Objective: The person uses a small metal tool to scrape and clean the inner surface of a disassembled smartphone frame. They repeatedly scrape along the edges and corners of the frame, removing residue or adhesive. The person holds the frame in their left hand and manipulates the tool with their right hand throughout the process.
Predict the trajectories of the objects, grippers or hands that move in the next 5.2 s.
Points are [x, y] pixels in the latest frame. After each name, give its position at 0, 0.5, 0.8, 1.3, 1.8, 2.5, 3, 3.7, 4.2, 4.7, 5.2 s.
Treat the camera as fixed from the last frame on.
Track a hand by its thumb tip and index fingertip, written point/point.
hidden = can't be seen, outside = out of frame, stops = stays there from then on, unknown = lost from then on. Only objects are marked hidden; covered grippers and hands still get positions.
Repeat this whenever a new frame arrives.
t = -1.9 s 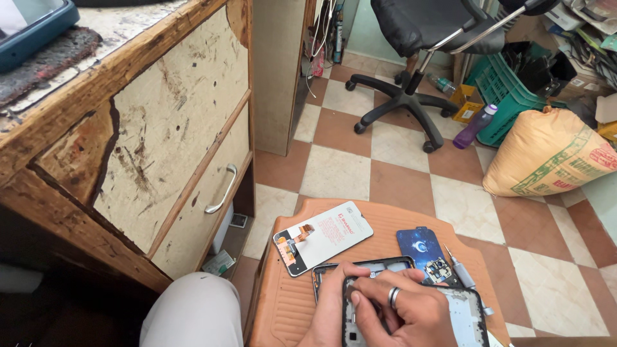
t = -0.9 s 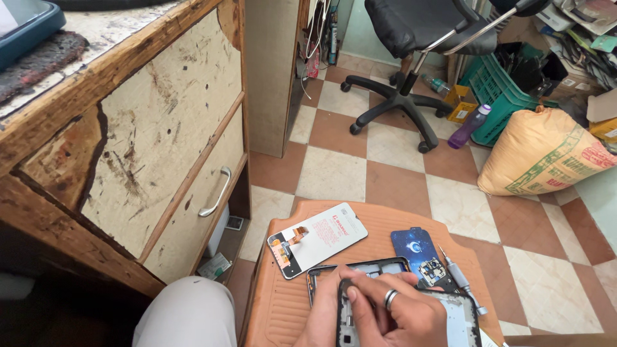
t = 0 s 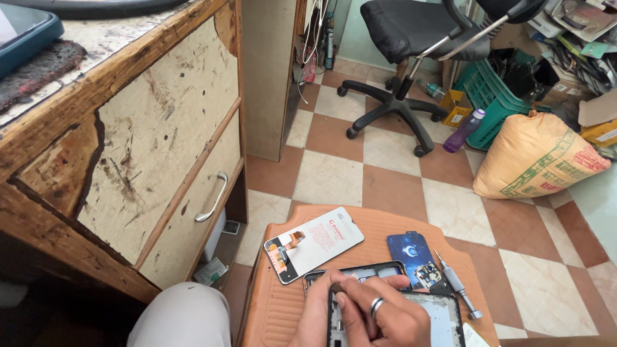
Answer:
black smartphone frame with gray inner plate: [395, 324] [396, 323] [393, 323] [396, 324] [397, 324] [392, 323] [397, 325] [388, 322] [385, 317] [379, 314] [380, 314]
small metal scraper blade: [336, 289] [338, 294] [333, 291] [337, 289] [339, 292] [334, 291] [339, 298] [330, 298] [324, 314] [321, 313] [325, 303]
left hand: [345, 275]/[388, 286] [341, 270]/[366, 277] [341, 269]/[360, 277] [341, 274]/[370, 282] [344, 275]/[368, 285] [342, 274]/[366, 285] [348, 274]/[395, 280] [337, 273]/[382, 276] [335, 269]/[389, 274] stops
right hand: [345, 298]/[343, 276] [347, 299]/[350, 291] [342, 299]/[343, 287] [348, 299]/[348, 283] [349, 299]/[351, 290] [344, 301]/[347, 288] [347, 304]/[350, 295] [337, 304]/[340, 294] [329, 319]/[330, 310] [327, 317]/[327, 308] [334, 310]/[333, 303]

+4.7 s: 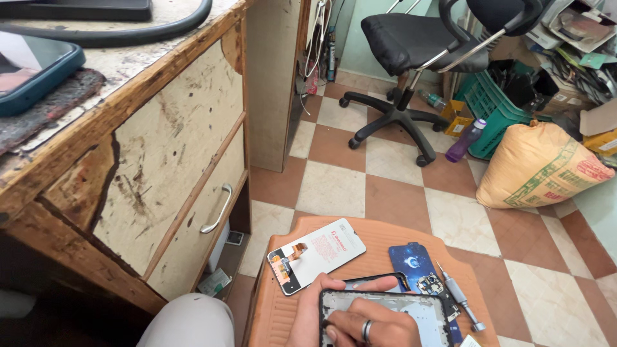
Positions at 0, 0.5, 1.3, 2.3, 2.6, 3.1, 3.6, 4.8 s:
small metal scraper blade: [326, 325] [331, 314] [327, 331] [333, 313] [327, 338] [326, 324] [336, 316] [332, 336]
right hand: [332, 329]/[333, 320] [339, 322]/[339, 315] [340, 330]/[338, 332] [341, 321]/[342, 309] outside/[341, 335] [334, 328]/[334, 319] [344, 321]/[345, 311] outside/[342, 332]

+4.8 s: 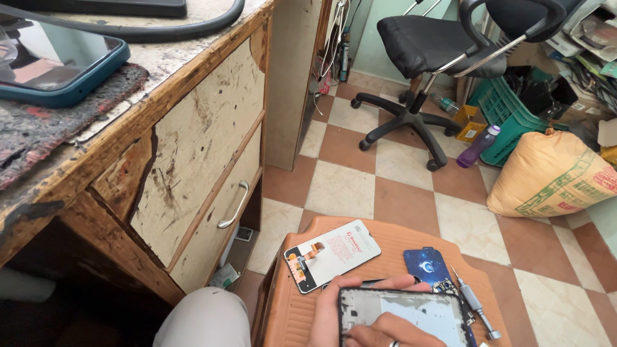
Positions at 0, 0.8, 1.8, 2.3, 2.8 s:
small metal scraper blade: [345, 336] hidden hidden [377, 334] [456, 306]
left hand: [352, 281]/[406, 283] [357, 280]/[411, 287] [358, 283]/[402, 292] [358, 280]/[404, 289] [347, 267]/[417, 284]
right hand: outside/[355, 333] outside [369, 337]/[363, 338] [387, 337]/[393, 335] [465, 305]/[466, 304]

